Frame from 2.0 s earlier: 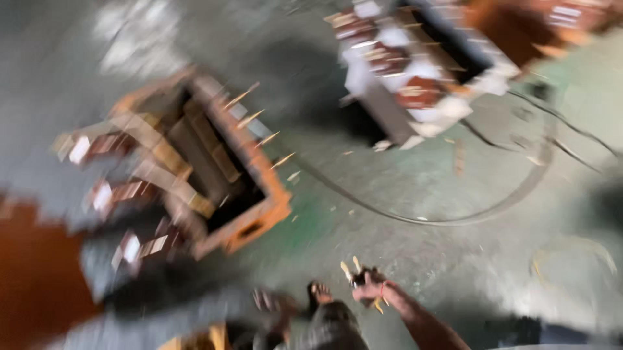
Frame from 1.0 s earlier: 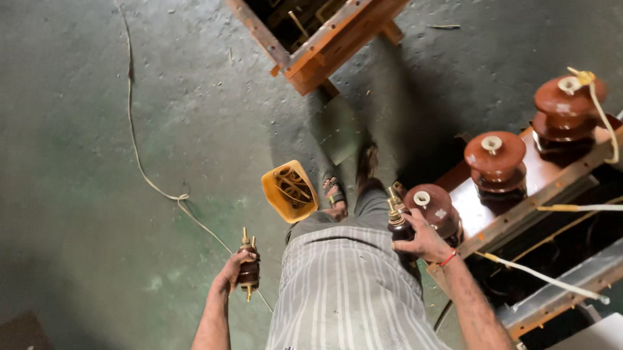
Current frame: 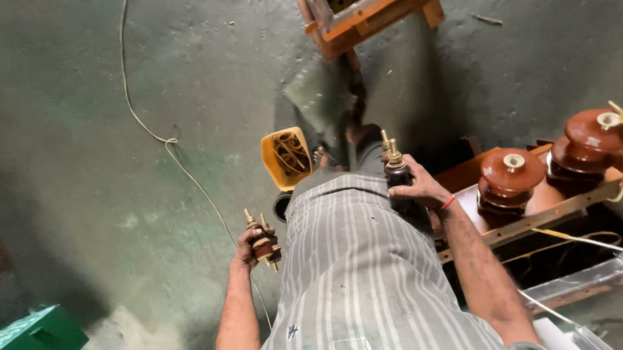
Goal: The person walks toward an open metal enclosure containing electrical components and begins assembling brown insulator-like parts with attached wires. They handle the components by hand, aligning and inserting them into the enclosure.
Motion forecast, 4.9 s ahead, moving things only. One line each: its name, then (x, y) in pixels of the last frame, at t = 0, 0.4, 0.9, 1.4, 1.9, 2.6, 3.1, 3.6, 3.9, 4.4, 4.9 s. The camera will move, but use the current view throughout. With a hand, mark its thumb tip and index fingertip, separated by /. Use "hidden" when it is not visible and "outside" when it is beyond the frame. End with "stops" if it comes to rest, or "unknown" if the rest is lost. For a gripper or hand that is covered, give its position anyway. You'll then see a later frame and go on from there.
pair of small brown bushings with brass studs: (263, 243) (280, 220) (328, 28) outside outside outside outside stops
small brown bushing with brass stud: (391, 163) (419, 134) (492, 54) (576, 49) (562, 40) outside outside outside stops
small brown bushing with brass stud: (398, 176) (426, 149) (491, 73) (581, 61) (571, 47) outside outside outside outside outside outside
left hand: (262, 224)/(271, 221) (280, 205)/(287, 203) (330, 29)/(325, 28) outside outside outside (382, 74)/(373, 84) outside outside outside outside
right hand: (390, 194)/(385, 160) (417, 157)/(410, 136) (478, 80)/(482, 60) (566, 63)/(561, 47) (555, 60)/(554, 41) outside outside outside outside outside outside

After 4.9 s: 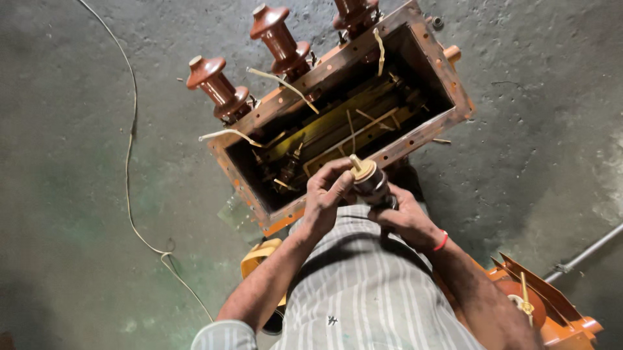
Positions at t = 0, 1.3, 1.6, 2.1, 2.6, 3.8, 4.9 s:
small brown bushing with brass stud: (375, 190) (377, 201) (378, 209) (398, 221) (392, 210) (385, 179) (372, 203)
round brown porcelain bushing cap: (369, 180) (349, 200) (350, 210) (371, 230) (372, 228) (360, 194) (365, 196)
left hand: (353, 176)/(355, 154) (343, 196)/(372, 179) (323, 212)/(366, 191) (374, 227)/(405, 206) (393, 238)/(383, 204) (383, 207)/(380, 164) (354, 194)/(380, 171)
right hand: (375, 215)/(364, 198) (416, 215)/(420, 188) (426, 216)/(424, 202) (456, 213)/(456, 171) (439, 191)/(408, 177) (492, 213)/(440, 170) (405, 207)/(384, 216)

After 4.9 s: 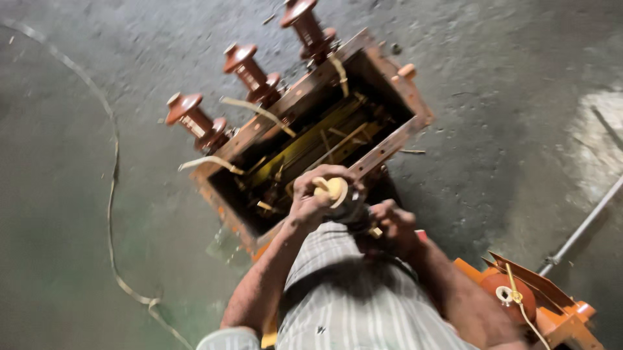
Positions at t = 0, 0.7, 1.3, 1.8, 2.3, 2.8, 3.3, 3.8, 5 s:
small brown bushing with brass stud: (350, 206) (347, 186) (353, 182) (350, 177) (348, 177) (351, 175) (351, 177) (353, 182) (372, 195)
round brown porcelain bushing cap: (341, 196) (331, 170) (332, 167) (332, 166) (330, 166) (332, 166) (334, 168) (335, 171) (357, 185)
left hand: (330, 195)/(352, 173) (313, 147)/(325, 147) (312, 146)/(326, 147) (310, 145)/(326, 146) (303, 144)/(322, 148) (305, 143)/(323, 148) (310, 145)/(326, 152) (312, 147)/(328, 154) (350, 171)/(345, 156)
right hand: (383, 208)/(366, 220) (377, 191)/(361, 199) (377, 205)/(377, 194) (385, 189)/(371, 187) (378, 203)/(379, 195) (380, 196)/(378, 192) (382, 197)/(376, 194) (387, 206)/(383, 197) (396, 208)/(392, 193)

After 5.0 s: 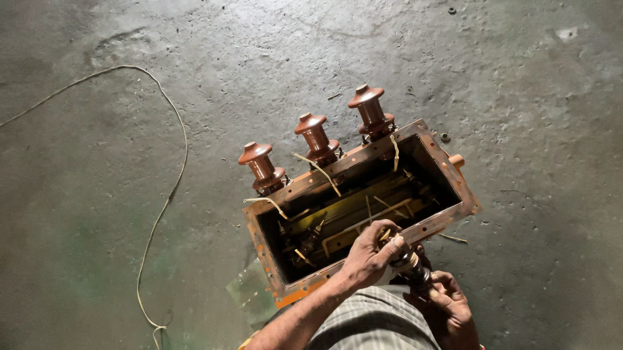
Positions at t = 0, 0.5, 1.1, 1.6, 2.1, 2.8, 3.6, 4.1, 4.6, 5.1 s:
small brown bushing with brass stud: (413, 269) (409, 285) (404, 301) (400, 305) (403, 303) (404, 300) (409, 296) (408, 298) (403, 294) (403, 289)
round brown porcelain bushing cap: (402, 257) (392, 272) (389, 295) (385, 299) (390, 298) (389, 291) (384, 281) (380, 280) (374, 269) (365, 255)
left hand: (398, 241)/(394, 227) (392, 259)/(387, 252) (384, 293)/(386, 277) (369, 277)/(372, 282) (368, 272)/(378, 277) (382, 268)/(379, 275) (396, 289)/(396, 275) (390, 289)/(394, 274) (380, 284)/(387, 256) (372, 260)/(377, 244)
right hand: (434, 290)/(432, 274) (435, 301)/(427, 277) (409, 321)/(402, 288) (408, 324)/(393, 289) (404, 325)/(396, 292) (398, 318)/(407, 287) (411, 317)/(409, 274) (408, 317)/(405, 273) (399, 313)/(394, 266) (396, 303)/(404, 269)

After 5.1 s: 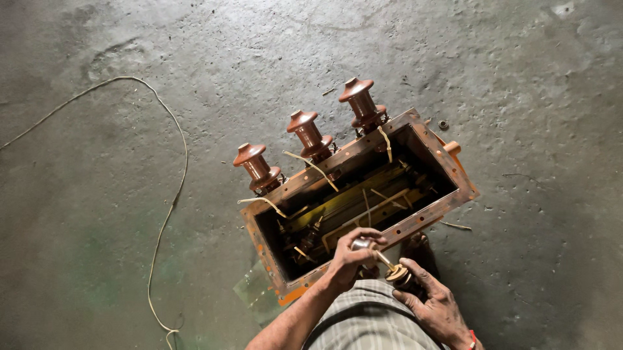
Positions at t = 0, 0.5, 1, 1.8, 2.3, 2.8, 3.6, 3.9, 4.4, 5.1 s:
small brown bushing with brass stud: (404, 279) (417, 269) (420, 278) (436, 251) (427, 266) (428, 248) hidden hidden (432, 253) (432, 253)
round brown porcelain bushing cap: (364, 247) (382, 274) (388, 282) (377, 268) (358, 266) (368, 264) (348, 258) (376, 244) (373, 252) (357, 263)
left hand: (371, 251)/(376, 235) (389, 289)/(403, 260) (393, 297)/(406, 278) (378, 262)/(385, 261) (358, 262)/(362, 257) (369, 259)/(368, 255) (352, 252)/(351, 250) (383, 239)/(383, 237) (378, 244)/(380, 243) (355, 255)/(357, 255)
right hand: (397, 294)/(404, 259) (407, 275)/(415, 250) (420, 272)/(411, 263) (427, 251)/(434, 252) (420, 254)/(426, 252) (417, 236)/(420, 234) (400, 234)/(412, 211) (416, 247)/(421, 233) (418, 211)/(410, 204) (395, 236)/(415, 241)

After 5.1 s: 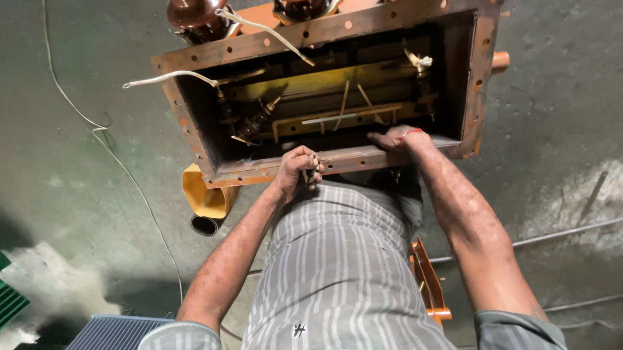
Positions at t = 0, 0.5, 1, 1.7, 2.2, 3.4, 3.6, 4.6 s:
small brown bushing with brass stud: (395, 173) (395, 173) (395, 173) (395, 173) (395, 173) (395, 173) (395, 173) (376, 181)
round brown porcelain bushing cap: (311, 169) (311, 170) (355, 148) (409, 116) hidden hidden hidden hidden
left hand: (312, 161)/(315, 159) (315, 159)/(317, 158) (366, 138)/(370, 136) (351, 134)/(355, 123) (342, 131)/(342, 130) (396, 130)/(396, 124) (393, 137)/(391, 130) (375, 141)/(374, 135)
right hand: (367, 137)/(386, 144) (367, 135)/(385, 145) (387, 145)/(390, 114) (395, 123)/(412, 116) (394, 139)/(404, 135) (403, 144)/(405, 137) (424, 178)/(430, 173) (367, 186)/(375, 180)

